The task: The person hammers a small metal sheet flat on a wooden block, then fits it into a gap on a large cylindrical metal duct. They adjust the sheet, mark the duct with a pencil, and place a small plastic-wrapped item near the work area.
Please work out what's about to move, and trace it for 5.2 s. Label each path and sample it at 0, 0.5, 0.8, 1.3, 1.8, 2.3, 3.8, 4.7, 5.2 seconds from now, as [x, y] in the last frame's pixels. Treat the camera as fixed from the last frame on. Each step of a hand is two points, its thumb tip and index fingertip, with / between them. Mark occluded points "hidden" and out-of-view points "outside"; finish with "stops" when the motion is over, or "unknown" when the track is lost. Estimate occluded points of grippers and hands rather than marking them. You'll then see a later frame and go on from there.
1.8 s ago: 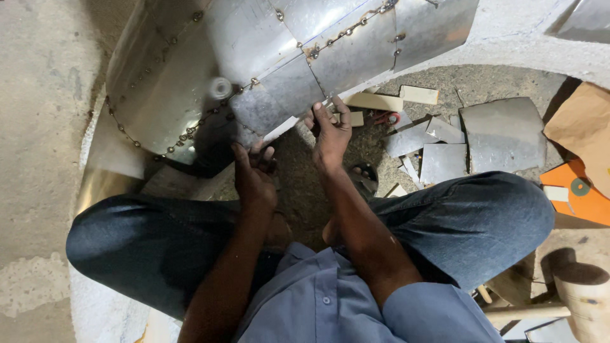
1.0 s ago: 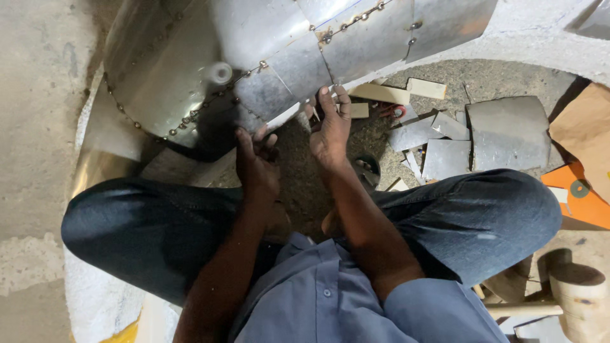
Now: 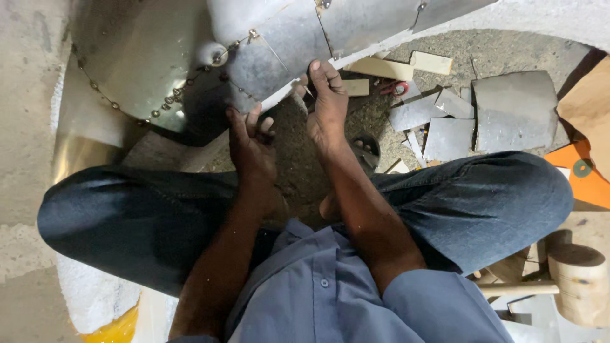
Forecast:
small metal sheet: [293, 40] [296, 39] [295, 36] [294, 41] [301, 46] [286, 51] [279, 33] [286, 39] [286, 41]
left hand: [229, 114]/[244, 106] [232, 113]/[255, 108] [239, 115]/[265, 111] [287, 95]/[291, 92] [292, 86]/[297, 80] [288, 83]/[291, 83] [237, 23]/outside [291, 81]/[297, 81] [288, 81]/[291, 83]
right hand: [317, 65]/[319, 67] [318, 64]/[323, 66] [318, 66]/[324, 66] [317, 65]/[321, 66] [320, 66]/[324, 66] [314, 69]/[318, 69] [304, 61]/[307, 63] [315, 63]/[317, 66] [312, 65]/[317, 65]

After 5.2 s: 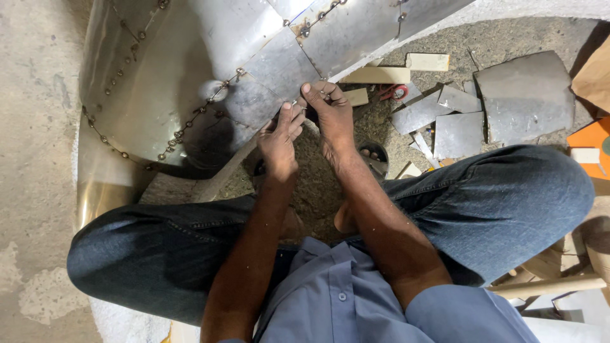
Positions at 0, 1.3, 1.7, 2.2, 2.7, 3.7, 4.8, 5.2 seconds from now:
small metal sheet: [279, 69] [272, 69] [272, 69] [272, 68] [275, 68] [292, 63] stops
left hand: [286, 105]/[290, 106] [280, 107]/[288, 105] [279, 107]/[288, 106] [286, 112]/[288, 106] [287, 106]/[294, 104] [291, 103]/[305, 95] [295, 105]/[302, 98] [298, 104]/[299, 96]
right hand: [307, 88]/[312, 87] [302, 90]/[305, 89] [303, 89]/[306, 88] [304, 89]/[308, 90] [305, 87]/[310, 85] [316, 82]/[314, 85] stops

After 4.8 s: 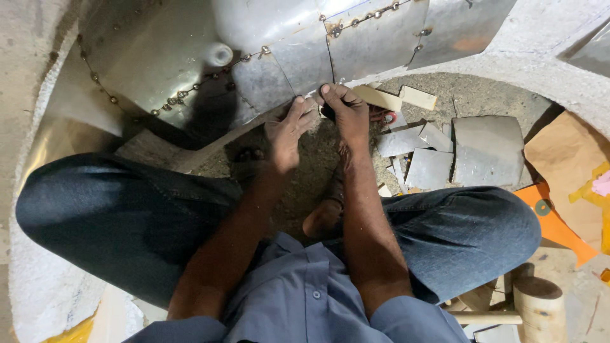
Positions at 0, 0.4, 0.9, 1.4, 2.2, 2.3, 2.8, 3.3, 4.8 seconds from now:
small metal sheet: [303, 61] [302, 60] [302, 60] [298, 59] [291, 66] [302, 59] hidden hidden [303, 50]
left hand: [298, 102]/[305, 98] [301, 102]/[303, 95] [309, 99]/[305, 95] [307, 93]/[303, 92] [298, 93]/[298, 97] [293, 92]/[297, 96] [282, 82]/[279, 92] [266, 80]/[263, 87] [309, 86]/[306, 88]
right hand: [327, 87]/[323, 90] [327, 88]/[324, 89] [327, 88]/[323, 88] [325, 89]/[322, 88] [587, 208]/[588, 207] [609, 271]/outside [398, 243]/[408, 239] [418, 243]/[421, 239] [520, 150]/[509, 132]

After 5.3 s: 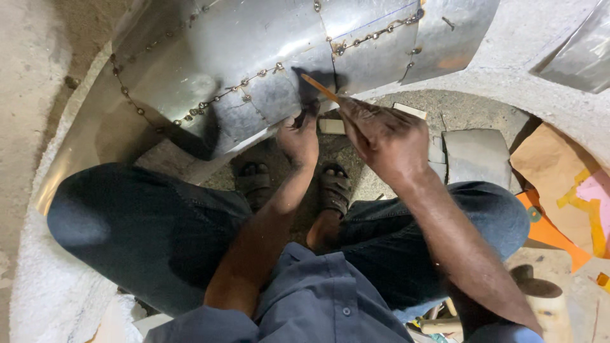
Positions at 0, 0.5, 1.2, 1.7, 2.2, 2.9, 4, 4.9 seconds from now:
orange pencil: [329, 93] [308, 89] [316, 84] [310, 88] [338, 74] [339, 78] [335, 77] [332, 81]
right hand: [350, 122]/[346, 102] [326, 116]/[314, 97] [330, 106]/[322, 95] [327, 113]/[316, 100] [352, 103]/[345, 85] [346, 109]/[341, 95] [339, 106]/[336, 94] [333, 116]/[332, 96]

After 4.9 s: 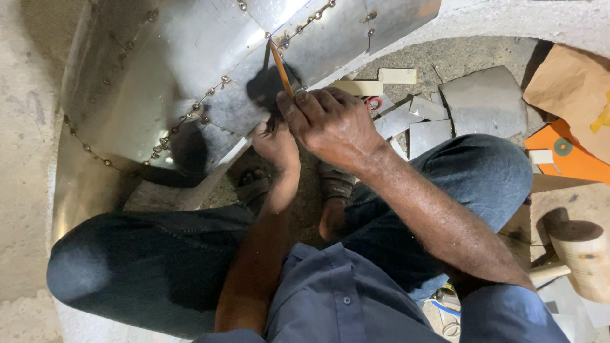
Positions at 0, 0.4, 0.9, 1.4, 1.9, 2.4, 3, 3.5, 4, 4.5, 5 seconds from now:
orange pencil: [284, 76] [289, 80] [303, 88] [339, 133] [353, 147] [360, 140] [308, 128] [260, 99] [254, 92] [271, 109] [284, 123]
right hand: [296, 111]/[288, 92] [299, 111]/[292, 96] [310, 114]/[310, 107] [351, 150]/[351, 138] [368, 147]/[362, 141] [362, 153]/[364, 144] [328, 148]/[326, 132] [278, 124]/[270, 98] [280, 117]/[269, 94] [301, 137]/[286, 116] [307, 149]/[297, 129]

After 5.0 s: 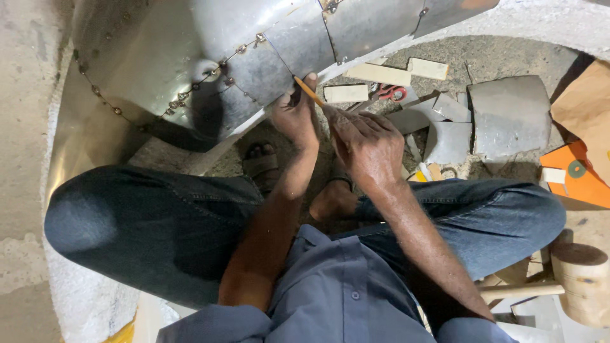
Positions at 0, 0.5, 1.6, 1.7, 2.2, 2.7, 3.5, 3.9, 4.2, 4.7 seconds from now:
small metal sheet: [299, 43] [294, 43] [308, 39] [308, 38] [303, 40] [298, 42] [286, 43] stops
orange pencil: [315, 98] [369, 125] [388, 115] [376, 105] [342, 65] [416, 91] [391, 113] [383, 117] [376, 115] [366, 118]
left hand: [310, 78]/[308, 81] [306, 78]/[303, 79] [315, 75]/[311, 83] [316, 76]/[312, 85] [312, 76]/[308, 75] [308, 75]/[307, 78] [298, 77]/[296, 76] stops
right hand: [335, 130]/[329, 107] [381, 146]/[382, 135] [396, 136]/[400, 122] [385, 136]/[388, 119] [351, 113]/[353, 91] [419, 118]/[410, 102] [393, 137]/[381, 130] [385, 135]/[377, 133] [380, 135]/[372, 129] [367, 138]/[359, 134]

